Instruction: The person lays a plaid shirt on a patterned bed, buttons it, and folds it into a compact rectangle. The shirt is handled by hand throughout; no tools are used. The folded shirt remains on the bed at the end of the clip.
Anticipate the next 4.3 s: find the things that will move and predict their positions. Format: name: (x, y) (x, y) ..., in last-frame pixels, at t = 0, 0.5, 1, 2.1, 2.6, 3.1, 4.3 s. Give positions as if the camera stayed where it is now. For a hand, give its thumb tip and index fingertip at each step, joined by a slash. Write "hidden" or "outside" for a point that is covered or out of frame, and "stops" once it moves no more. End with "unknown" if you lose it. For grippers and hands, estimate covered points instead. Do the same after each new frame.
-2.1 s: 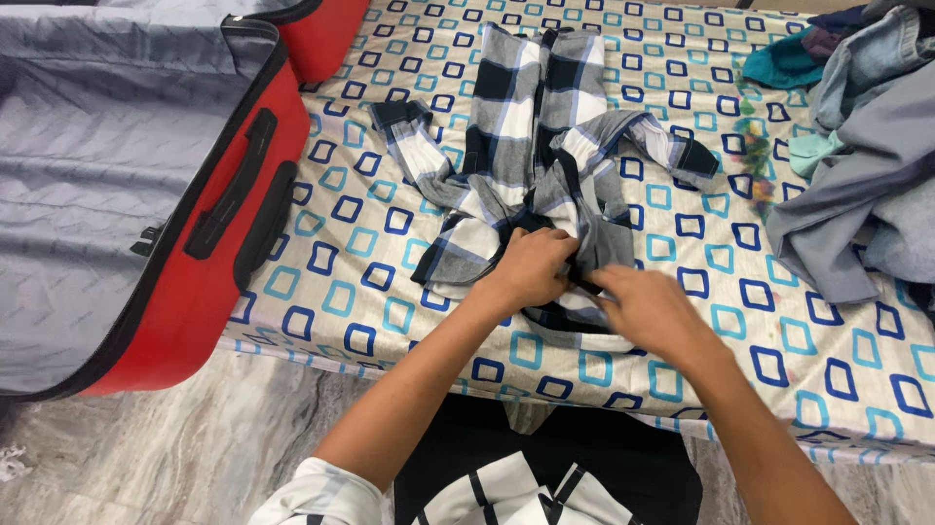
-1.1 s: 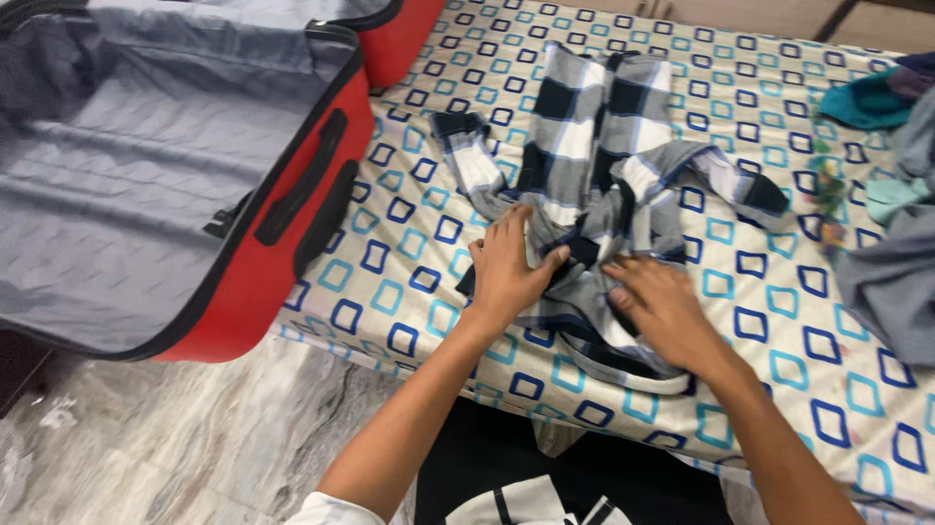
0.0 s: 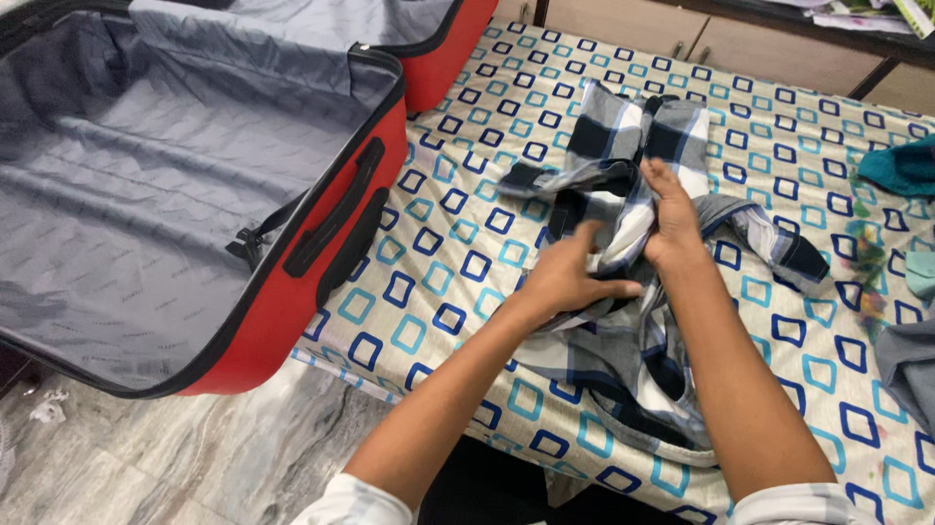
black, white and grey plaid shirt: (628, 262) (632, 263) (637, 258) (635, 249) (636, 242) (635, 239) (634, 225)
left hand: (632, 287)/(594, 230) (611, 267)/(592, 269) (608, 242)/(601, 262) (579, 233)/(559, 236) (572, 228)/(557, 229) (587, 227)/(566, 228) (579, 225)/(572, 191)
right hand: (647, 162)/(639, 159) (679, 162)/(663, 128) (765, 133)/(756, 117) (654, 142)/(679, 122) (667, 85)/(679, 85) (658, 141)/(694, 133) (630, 105)/(631, 84)

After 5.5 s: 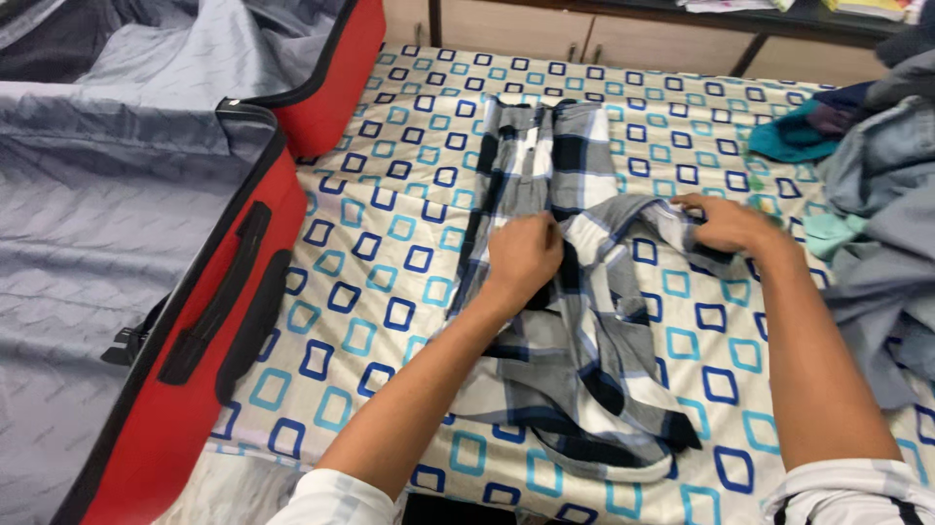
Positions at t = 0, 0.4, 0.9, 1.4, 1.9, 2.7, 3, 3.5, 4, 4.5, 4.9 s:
black, white and grey plaid shirt: (564, 270) (564, 283) (565, 288) (561, 281) (561, 274) (557, 261) (546, 252) (547, 242) (555, 236) (556, 251) (552, 285)
left hand: (562, 235)/(548, 231) (581, 271)/(573, 225) (609, 283)/(602, 240) (633, 331)/(642, 305) (601, 333)/(584, 282) (569, 302)/(564, 266) (570, 278)/(565, 264) (563, 285)/(571, 216) (574, 310)/(575, 224) (542, 248)/(519, 207) (496, 317)/(469, 286)
right hand: (694, 235)/(671, 201) (763, 208)/(770, 190) (702, 213)/(713, 210) (694, 206)/(741, 170) (625, 211)/(686, 167) (614, 139)/(611, 115) (598, 132)/(606, 98) (599, 138)/(594, 121) (587, 136)/(581, 120) (562, 178)/(565, 155) (593, 287)/(600, 279)

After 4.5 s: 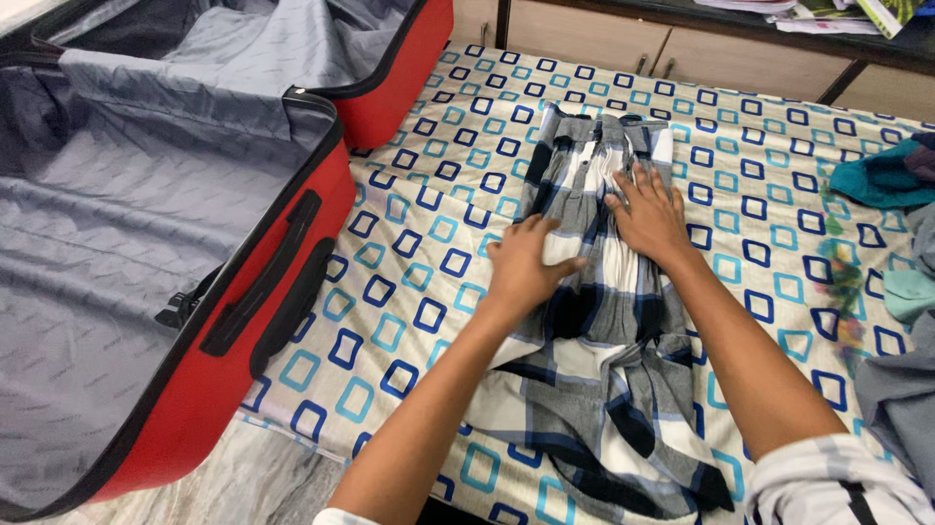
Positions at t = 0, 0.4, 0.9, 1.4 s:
black, white and grey plaid shirt: (596, 277) (588, 314) (597, 375) (600, 374)
left hand: (581, 274)/(562, 229) (524, 339)/(500, 304) (507, 391)/(491, 332) (511, 416)/(518, 375)
right hand: (611, 201)/(617, 177) (632, 323)/(639, 314) (545, 444)/(527, 396) (587, 422)/(562, 406)

